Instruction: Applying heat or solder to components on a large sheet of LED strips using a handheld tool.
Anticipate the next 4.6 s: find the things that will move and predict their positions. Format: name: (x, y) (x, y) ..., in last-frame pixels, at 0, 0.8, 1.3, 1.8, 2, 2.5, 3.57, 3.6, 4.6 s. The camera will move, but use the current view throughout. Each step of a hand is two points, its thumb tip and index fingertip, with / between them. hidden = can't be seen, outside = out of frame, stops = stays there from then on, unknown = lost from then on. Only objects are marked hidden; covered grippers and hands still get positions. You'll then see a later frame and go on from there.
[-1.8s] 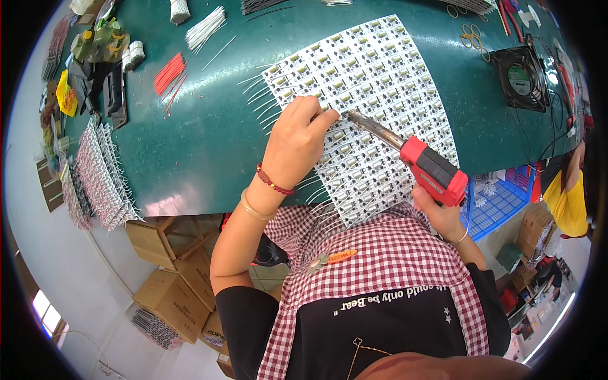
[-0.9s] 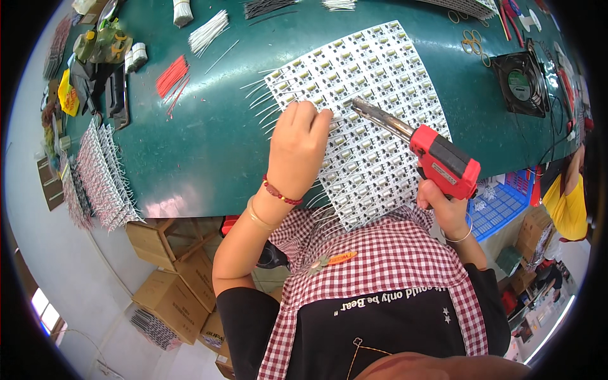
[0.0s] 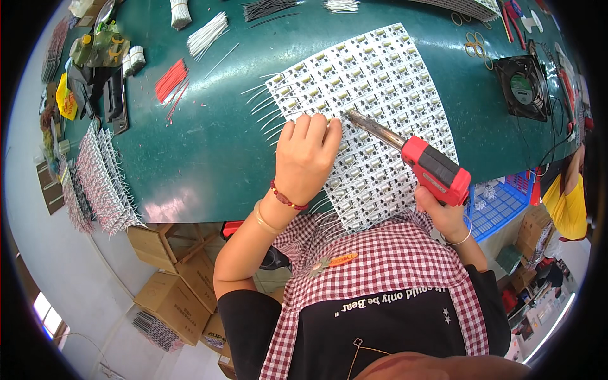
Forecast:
red and black soldering gun: (426, 163) (425, 164) (430, 164) (436, 162) (430, 165) (425, 170) (431, 167) (433, 167) (446, 163)
left hand: (325, 134)/(335, 122) (327, 136)/(336, 122) (329, 135)/(338, 122) (329, 135)/(338, 122) (327, 134)/(336, 123) (326, 137)/(336, 124) (332, 137)/(340, 123) (332, 137)/(341, 123) (341, 137)/(343, 131)
right hand: (411, 196)/(413, 178) (411, 196)/(413, 178) (417, 191)/(417, 178) (423, 190)/(421, 171) (413, 196)/(415, 180) (411, 198)/(412, 182) (413, 199)/(416, 183) (414, 199)/(416, 183) (428, 194)/(427, 166)

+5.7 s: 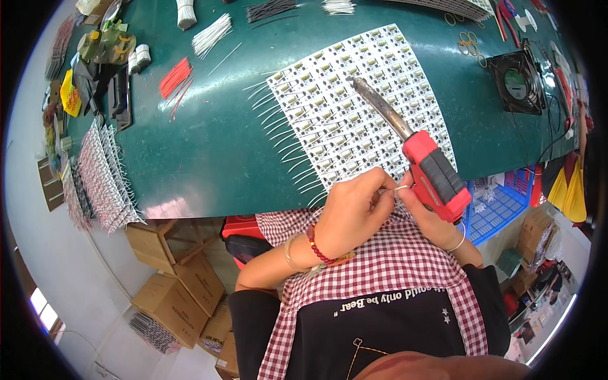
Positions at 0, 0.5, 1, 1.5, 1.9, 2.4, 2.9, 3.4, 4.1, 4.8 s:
red and black soldering gun: (427, 163) (426, 164) (431, 151) (420, 156) (421, 159) (418, 163) (421, 162) (437, 155) (428, 138) (428, 143)
left hand: (387, 194)/(388, 188) (383, 191)/(389, 185) (315, 126)/(326, 113) (316, 125)/(327, 114) (319, 127)/(329, 115) (318, 124)/(331, 114) (318, 126)/(333, 114) (322, 125)/(334, 114) (322, 127)/(329, 111) (326, 125)/(335, 110)
right hand: (399, 193)/(405, 174) (398, 194)/(403, 176) (420, 186)/(415, 181) (404, 190)/(407, 171) (405, 191)/(408, 172) (403, 195)/(408, 177) (412, 188)/(410, 189) (424, 187)/(420, 182) (426, 166)/(421, 158) (422, 173)/(421, 168)

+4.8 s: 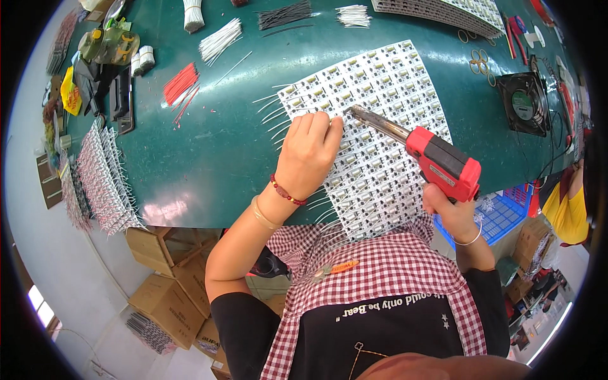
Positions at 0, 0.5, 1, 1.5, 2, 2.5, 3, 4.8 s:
red and black soldering gun: (432, 155) (429, 156) (441, 154) (428, 152) (427, 154) (432, 156) (426, 156) (584, 218)
left hand: (329, 134)/(340, 118) (329, 134)/(339, 120) (328, 133)/(338, 121) (322, 126)/(329, 118) (321, 125)/(329, 117) (320, 124)/(330, 117) (319, 122)/(330, 117) (317, 116)/(322, 111)
right hand: (425, 185)/(424, 179) (418, 190)/(419, 174) (429, 186)/(428, 169) (421, 182)/(417, 165) (419, 184)/(417, 171) (421, 185)/(417, 176) (417, 188)/(415, 177) unknown

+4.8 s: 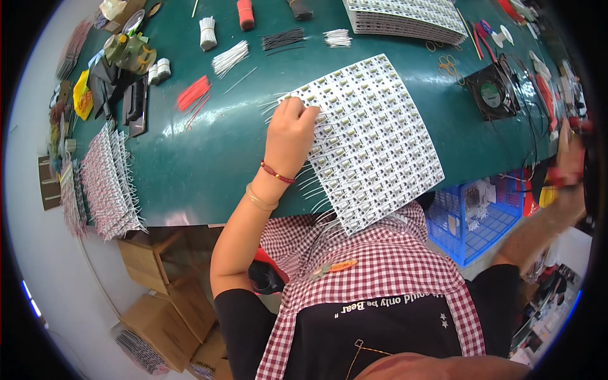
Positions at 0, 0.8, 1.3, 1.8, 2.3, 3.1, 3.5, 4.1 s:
red and black soldering gun: (568, 160) (402, 130) (402, 128) (410, 127) (406, 122) (396, 129) (396, 128) (399, 125)

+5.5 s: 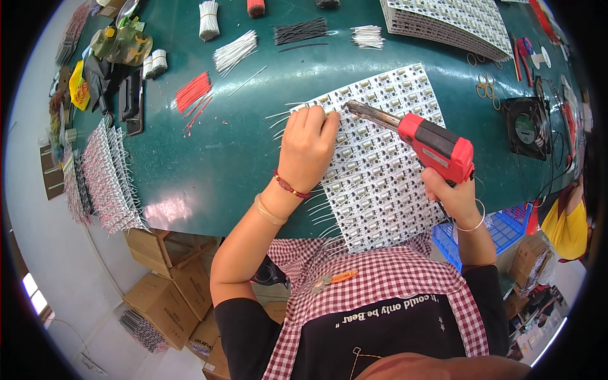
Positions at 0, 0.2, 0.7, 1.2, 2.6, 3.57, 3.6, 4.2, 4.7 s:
red and black soldering gun: (426, 141) (423, 142) (436, 138) (424, 134) (418, 141) (423, 138) (427, 137) (481, 139) (511, 154)
left hand: (328, 127)/(333, 117) (329, 127)/(334, 117) (327, 126)/(334, 117) (323, 111)/(328, 107) (320, 113)/(328, 108) (321, 115)/(330, 108) (321, 115)/(330, 108) (303, 110)/(312, 104) (363, 133)/(352, 129)
right hand: (418, 176)/(420, 161) (416, 176)/(420, 162) (426, 172)/(428, 150) (417, 168)/(418, 154) (410, 173)/(411, 163) (415, 169)/(415, 157) (417, 168)/(416, 157) (471, 164)/(461, 147) (501, 175)/(489, 156)

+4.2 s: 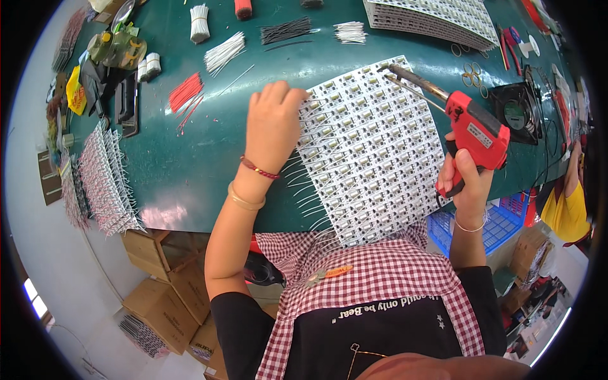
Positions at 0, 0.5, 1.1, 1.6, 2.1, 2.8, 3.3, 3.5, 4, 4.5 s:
red and black soldering gun: (469, 123) (501, 137) (503, 139) (466, 129) (468, 130) (506, 151) (503, 154) (503, 152) (500, 152) (494, 152)
left hand: (293, 104)/(302, 98) (353, 125)/(342, 122) (341, 119)/(335, 124) (404, 179)/(405, 179) (406, 168)/(406, 164) (391, 186)/(391, 186) (392, 186)/(391, 187) (392, 185)/(392, 186) (388, 190)/(387, 189) (339, 136)/(340, 132)
right hand: (460, 148)/(450, 132) (492, 158)/(479, 141) (494, 158)/(480, 142) (441, 175)/(440, 149) (441, 173)/(444, 140) (480, 170)/(483, 145) (477, 173)/(480, 149) (476, 173)/(479, 149) (475, 172)/(477, 148) (474, 176)/(471, 150)

